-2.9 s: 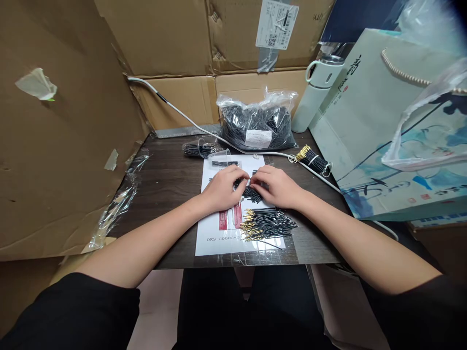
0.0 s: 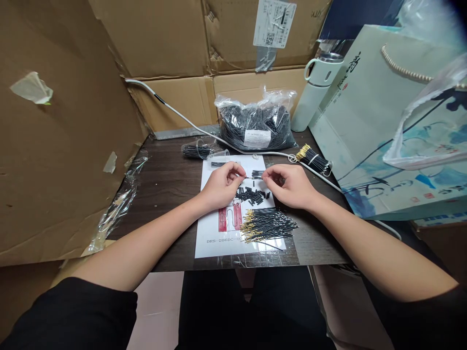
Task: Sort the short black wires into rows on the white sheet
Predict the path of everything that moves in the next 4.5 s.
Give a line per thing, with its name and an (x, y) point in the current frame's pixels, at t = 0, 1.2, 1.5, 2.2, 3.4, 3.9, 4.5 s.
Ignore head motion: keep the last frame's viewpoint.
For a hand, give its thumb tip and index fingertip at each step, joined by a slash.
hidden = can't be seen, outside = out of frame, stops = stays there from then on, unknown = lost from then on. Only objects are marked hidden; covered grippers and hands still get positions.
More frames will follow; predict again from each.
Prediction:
left hand: (244, 178)/(244, 176) (249, 179)/(247, 177) (246, 184)/(246, 175) (242, 182)/(243, 183) (251, 184)/(253, 185) (250, 183)/(252, 185) (248, 187)/(252, 185)

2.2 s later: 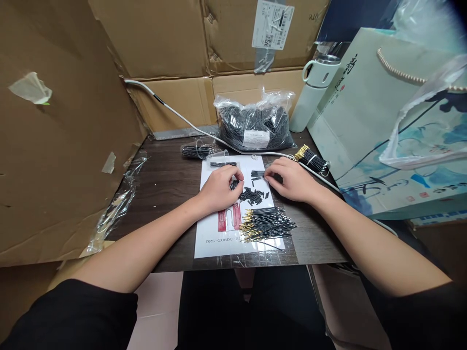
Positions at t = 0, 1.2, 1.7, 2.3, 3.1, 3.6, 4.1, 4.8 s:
small bunch of short black wires: (258, 174) (258, 174) (258, 174) (258, 174) (261, 173) (261, 175) (260, 174) (248, 173)
left hand: (241, 182)/(242, 183) (250, 184)/(252, 185) (250, 183)/(251, 185) (247, 187)/(251, 185) (250, 188)/(250, 192) (249, 188)/(249, 190) (247, 187)/(248, 189) (260, 178)/(253, 190)
right hand: (267, 178)/(266, 180) (264, 182)/(263, 185) (264, 182)/(264, 185) (266, 178)/(265, 180) (269, 177)/(269, 173) (268, 176)/(270, 178) (269, 176)/(268, 179) (256, 183)/(259, 187)

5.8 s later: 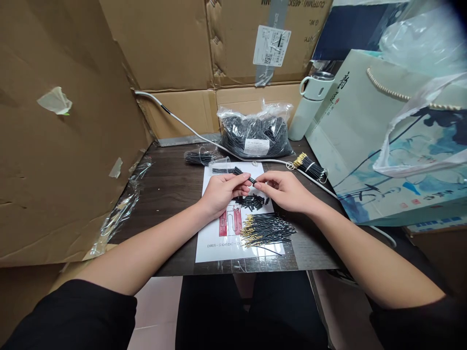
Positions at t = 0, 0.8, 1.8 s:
small bunch of short black wires: (246, 177) (241, 167) (226, 167)
left hand: (253, 174)/(250, 181) (258, 198)/(258, 201) (256, 200)/(257, 203)
right hand: (255, 185)/(255, 190) (249, 172)/(248, 177) (234, 169)/(233, 173)

